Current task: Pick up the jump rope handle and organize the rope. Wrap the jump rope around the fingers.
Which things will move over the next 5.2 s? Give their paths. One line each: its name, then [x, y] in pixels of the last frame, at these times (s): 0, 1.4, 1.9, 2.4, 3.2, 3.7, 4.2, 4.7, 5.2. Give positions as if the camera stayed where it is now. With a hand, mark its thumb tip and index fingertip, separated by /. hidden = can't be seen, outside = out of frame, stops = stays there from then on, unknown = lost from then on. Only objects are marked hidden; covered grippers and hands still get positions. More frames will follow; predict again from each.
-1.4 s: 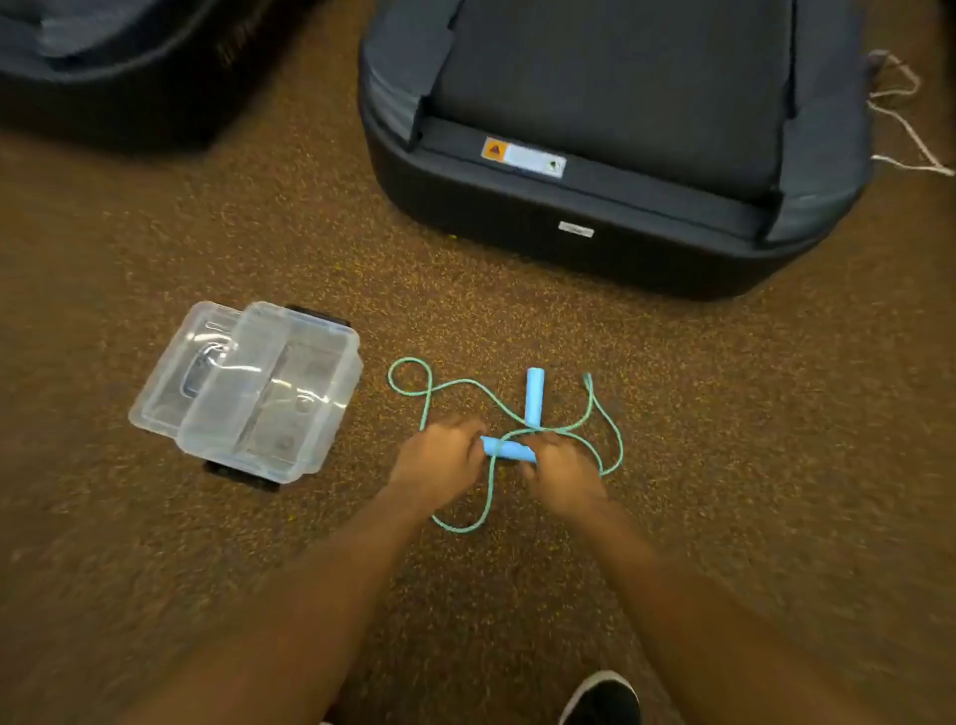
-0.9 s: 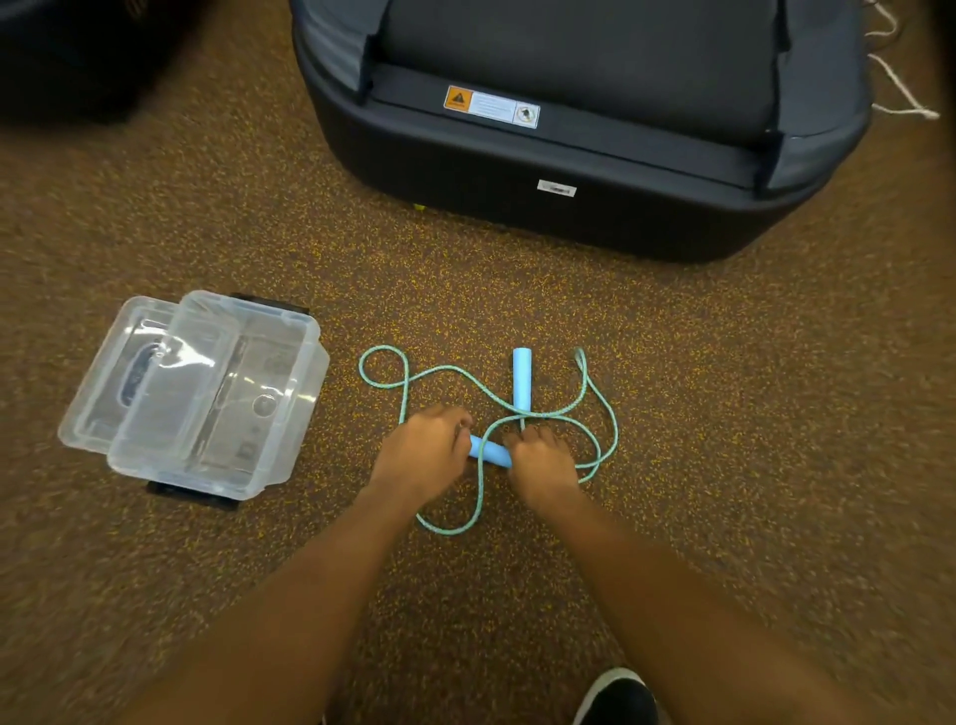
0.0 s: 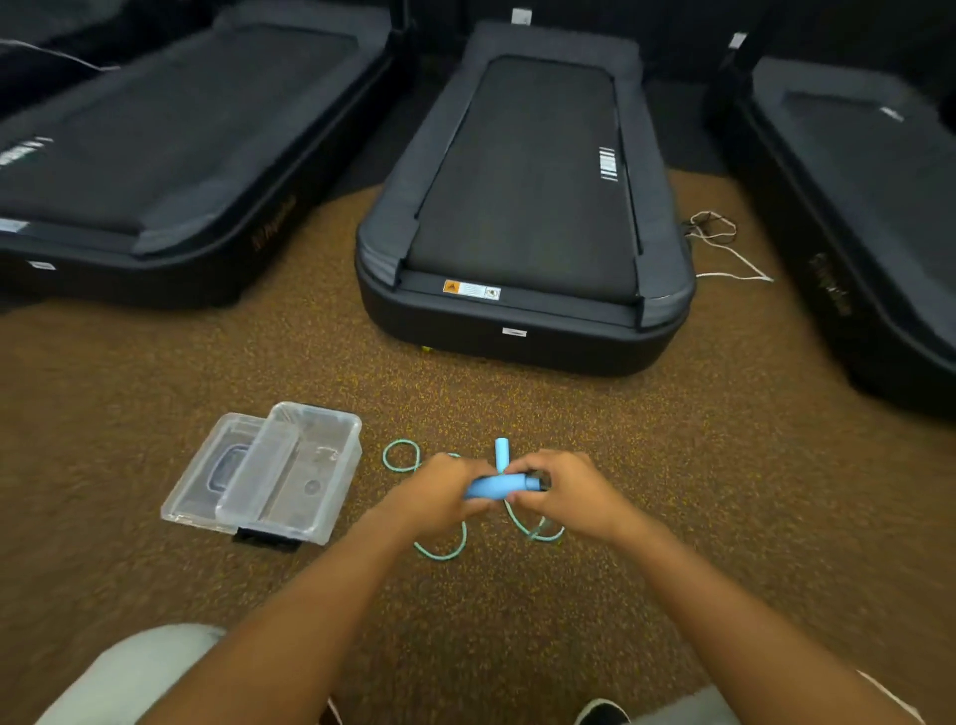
green jump rope with blue handles: [499, 486] [463, 520] [498, 585] [479, 579] [448, 526] [432, 521] [428, 535] [447, 545] [455, 545]
left hand: [496, 501]/[495, 481] [470, 549]/[470, 528] [511, 535]/[517, 560] [517, 499]/[554, 546] [457, 425]/[511, 429] [440, 412]/[494, 412] [433, 404]/[499, 423] [471, 440]/[529, 458] [477, 447]/[533, 479]
right hand: [515, 500]/[506, 476] [550, 503]/[551, 507] [508, 503]/[501, 503] [518, 462]/[509, 446] [484, 526]/[476, 542] [450, 576]/[469, 602] [465, 573]/[466, 588] [467, 478]/[456, 470] [480, 464]/[471, 453]

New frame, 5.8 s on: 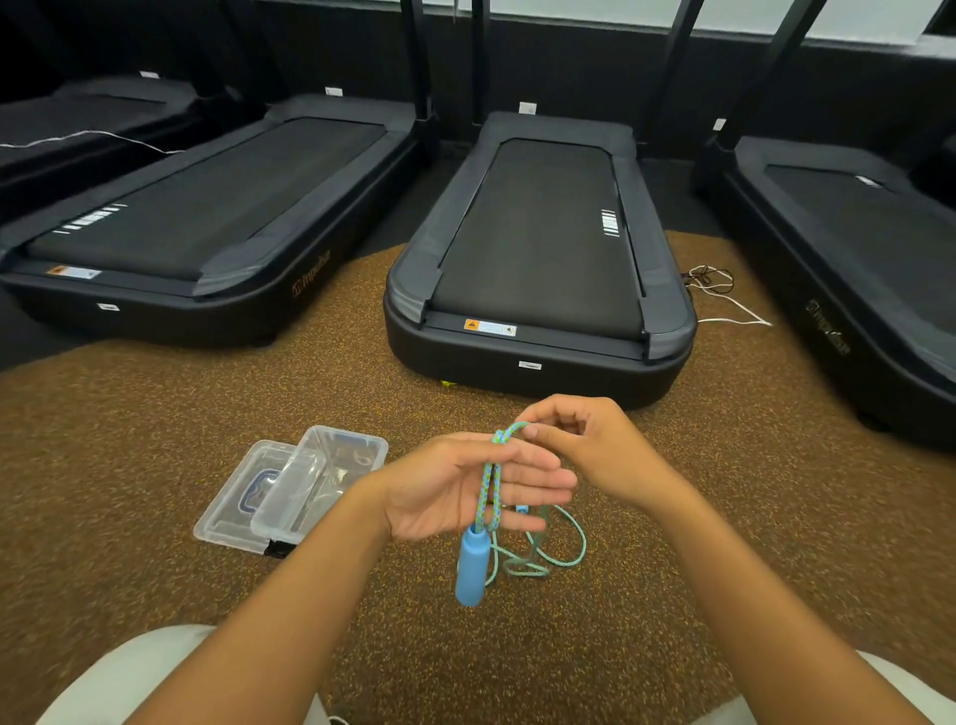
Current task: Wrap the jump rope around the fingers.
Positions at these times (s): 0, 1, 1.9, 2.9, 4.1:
green jump rope with blue handles: [485, 505] [466, 472] [475, 483] [491, 496] [477, 483]
left hand: [524, 452]/[562, 470] [478, 390]/[518, 384] [493, 409]/[538, 413] [512, 437]/[549, 454] [503, 430]/[540, 426]
right hand: [528, 431]/[520, 428] [480, 537]/[498, 559] [503, 456]/[493, 450] [512, 441]/[510, 431] [486, 518]/[468, 517]

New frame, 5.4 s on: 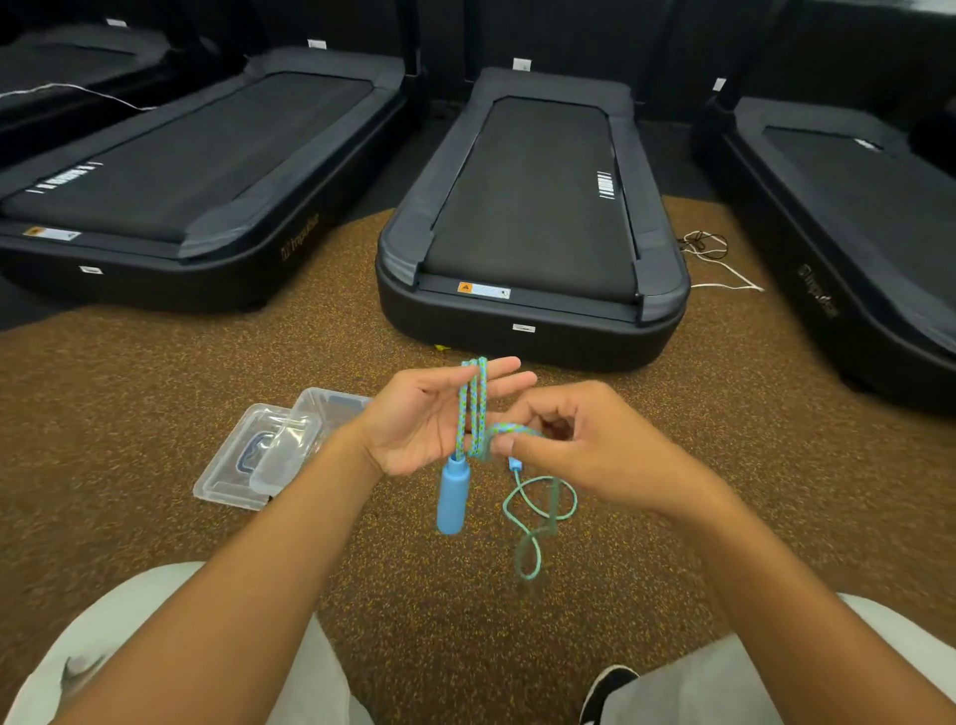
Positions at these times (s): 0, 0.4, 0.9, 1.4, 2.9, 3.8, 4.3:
green jump rope with blue handles: [472, 437] [498, 462] [509, 469] [509, 470] [464, 401] [503, 447] [520, 464]
left hand: [485, 376]/[525, 374] [519, 408]/[567, 432] [531, 417]/[576, 431] [543, 432]/[572, 450] [470, 355]/[507, 342] [513, 389]/[557, 416] [543, 416]/[584, 431]
right hand: [500, 447]/[506, 457] [529, 416]/[531, 409] [538, 414]/[540, 406] [541, 412]/[538, 410] [462, 496]/[488, 517] [513, 408]/[513, 406] [536, 405]/[533, 403]

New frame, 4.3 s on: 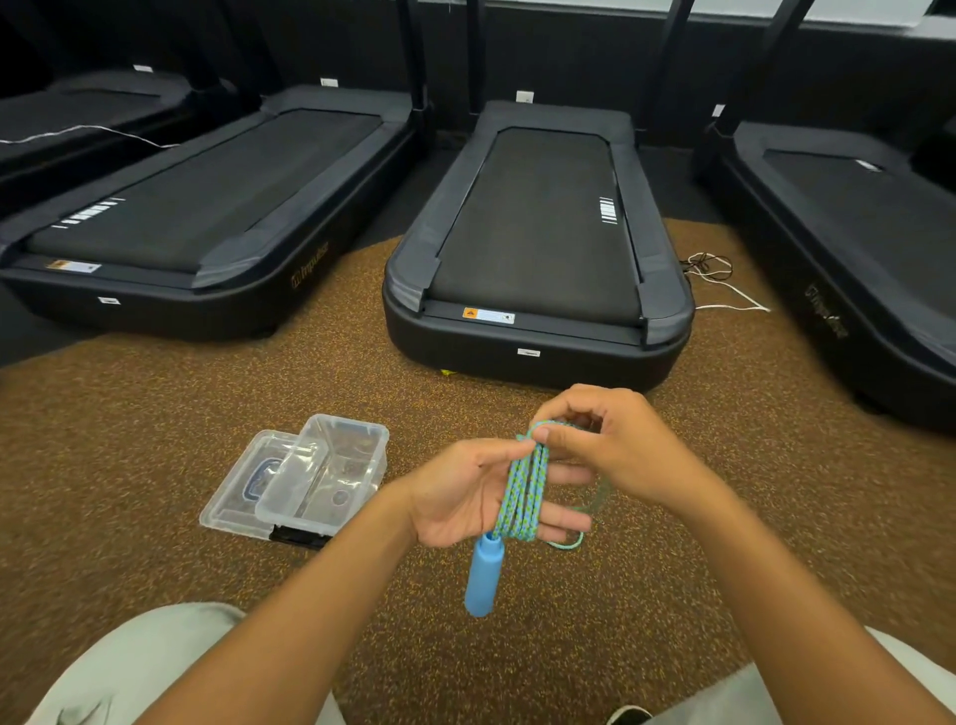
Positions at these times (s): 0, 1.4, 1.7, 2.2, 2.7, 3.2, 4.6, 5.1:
green jump rope with blue handles: [521, 496] [510, 441] [493, 430] [480, 429] [464, 423] [499, 461] [493, 443] [469, 422]
left hand: [543, 447]/[586, 462] [519, 391]/[564, 401] [496, 377]/[539, 380] [481, 379]/[522, 381] [464, 369]/[511, 374] [513, 413]/[553, 428] [506, 393]/[548, 401] [472, 369]/[517, 373]
right hand: [537, 435]/[533, 434] [504, 506]/[500, 528] [483, 516]/[491, 543] [495, 480]/[510, 498] [503, 525]/[532, 538] [527, 420]/[526, 420] [515, 486]/[485, 473] [470, 520]/[482, 541]

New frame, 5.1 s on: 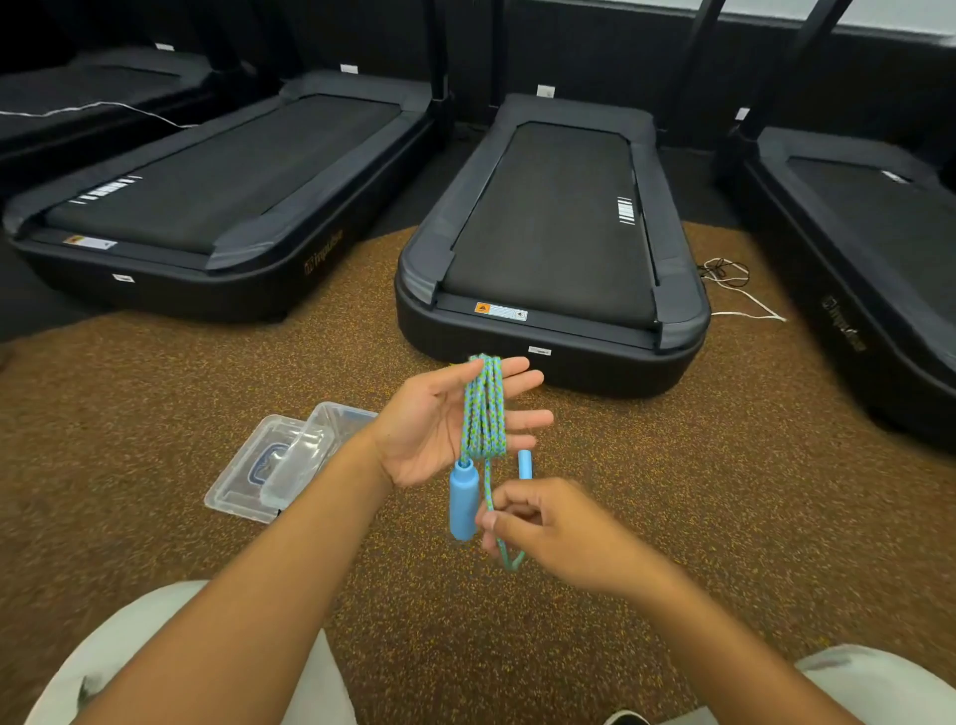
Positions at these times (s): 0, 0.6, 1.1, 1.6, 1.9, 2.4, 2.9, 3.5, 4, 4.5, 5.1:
green jump rope with blue handles: [484, 419] [483, 419] [502, 459] [512, 477] [519, 486] [522, 486] [520, 481] [500, 436] [475, 410] [473, 410] [505, 451]
left hand: [491, 365]/[535, 371] [484, 367]/[526, 374] [516, 404]/[554, 430] [538, 421]/[585, 446] [548, 429]/[593, 458] [562, 452]/[602, 470] [556, 444]/[601, 458] [525, 406]/[556, 387] [477, 353]/[525, 363] [478, 353]/[525, 363] [525, 394]/[572, 437]
right hand: [481, 518]/[491, 540] [473, 495]/[489, 523] [511, 453]/[514, 455] [532, 437]/[533, 434] [542, 433]/[540, 422] [556, 426]/[547, 415] [548, 427]/[536, 424] [504, 476]/[489, 480] [479, 489]/[472, 505] [491, 483]/[503, 495] [532, 438]/[529, 424]

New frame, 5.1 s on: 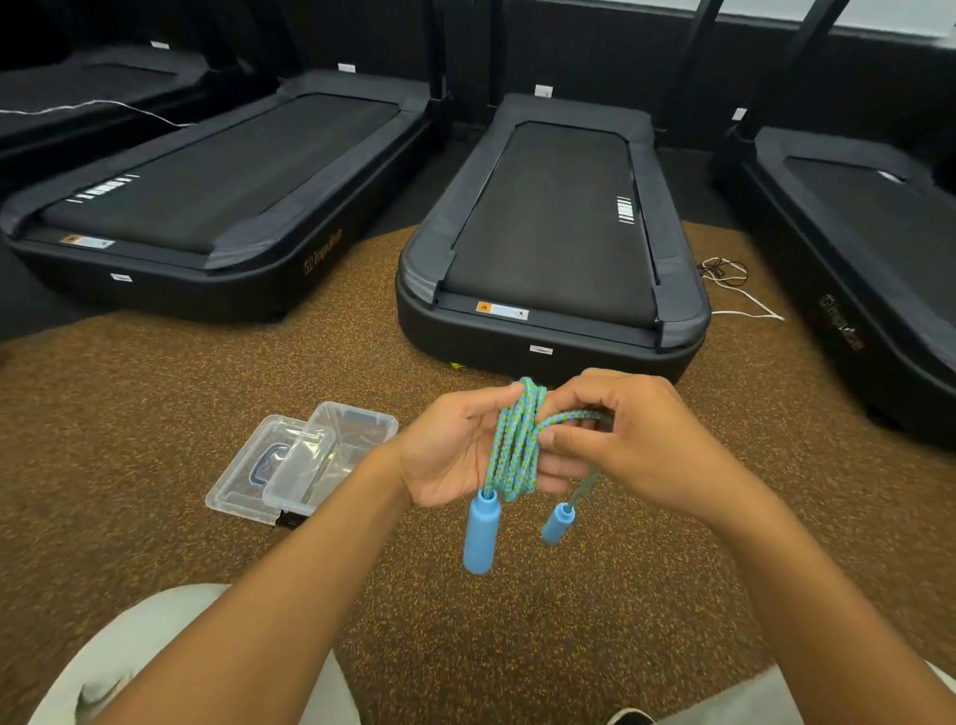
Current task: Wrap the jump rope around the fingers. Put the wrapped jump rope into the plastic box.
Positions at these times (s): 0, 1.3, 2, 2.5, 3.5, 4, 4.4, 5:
green jump rope with blue handles: [515, 448] [520, 463] [490, 415] [483, 408] [515, 480] [501, 487] [499, 480] [484, 465]
left hand: [535, 392]/[581, 434] [553, 415]/[604, 442] [501, 365]/[548, 365] [492, 358]/[537, 359] [549, 435]/[580, 472] [544, 446]/[558, 480] [547, 470]/[545, 471] [500, 458]/[505, 439]
right hand: [542, 436]/[540, 422] [555, 423]/[546, 412] [502, 484]/[486, 485] [499, 494]/[504, 502] [557, 442]/[546, 431] [553, 450]/[527, 411] [538, 449]/[517, 429] [506, 457]/[508, 430]

